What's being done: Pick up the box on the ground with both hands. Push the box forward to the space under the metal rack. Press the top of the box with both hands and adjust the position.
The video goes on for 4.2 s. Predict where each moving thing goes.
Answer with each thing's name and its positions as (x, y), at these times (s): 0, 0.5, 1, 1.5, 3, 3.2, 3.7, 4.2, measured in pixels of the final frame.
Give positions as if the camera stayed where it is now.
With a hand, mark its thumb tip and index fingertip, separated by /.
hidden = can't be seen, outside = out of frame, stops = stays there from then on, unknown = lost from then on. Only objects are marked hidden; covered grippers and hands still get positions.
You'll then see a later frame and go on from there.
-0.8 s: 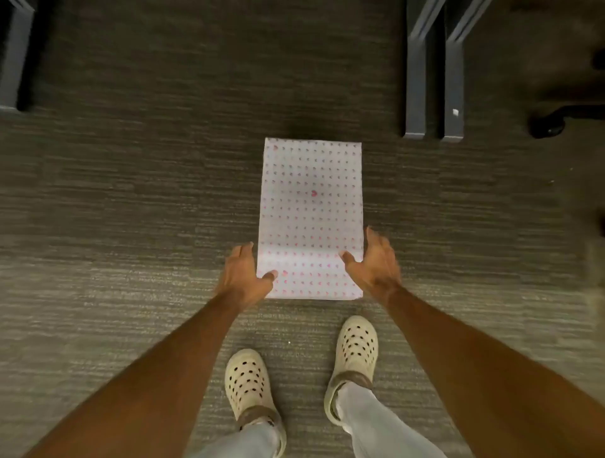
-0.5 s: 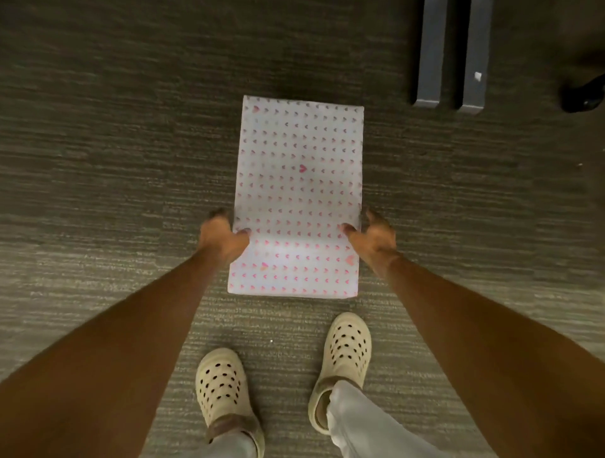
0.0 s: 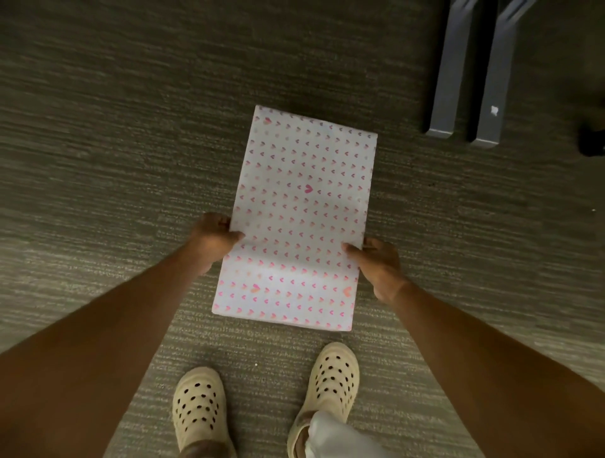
white box with pink heart pattern: (298, 217) (305, 150) (324, 58) (329, 33) stops
left hand: (242, 233)/(238, 229) (241, 158)/(242, 158) (266, 68)/(260, 61) (275, 40)/(271, 35) (305, 53)/outside (309, 54)/outside (311, 56)/outside (303, 62)/outside
right hand: (343, 245)/(348, 243) (355, 173)/(358, 175) (367, 74)/(375, 79) (368, 45)/(376, 49) (331, 52)/outside (331, 53)/outside (334, 56)/outside (342, 57)/(384, 11)

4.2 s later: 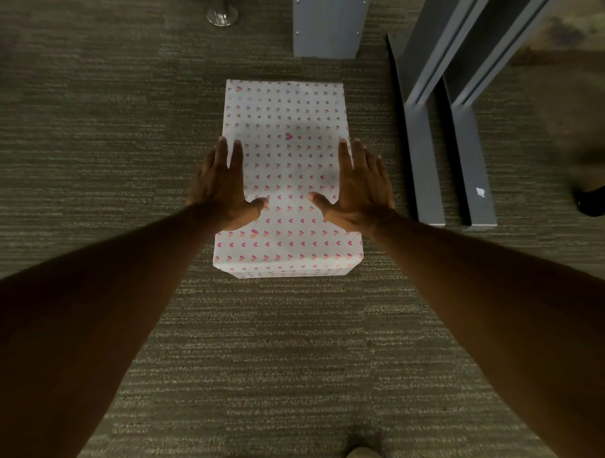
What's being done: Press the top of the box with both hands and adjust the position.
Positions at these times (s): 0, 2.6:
white box with pink heart pattern: (287, 172) (378, 138)
left hand: (267, 201)/(235, 138) (345, 163)/(305, 130)
right hand: (310, 192)/(345, 139) (405, 153)/(440, 122)

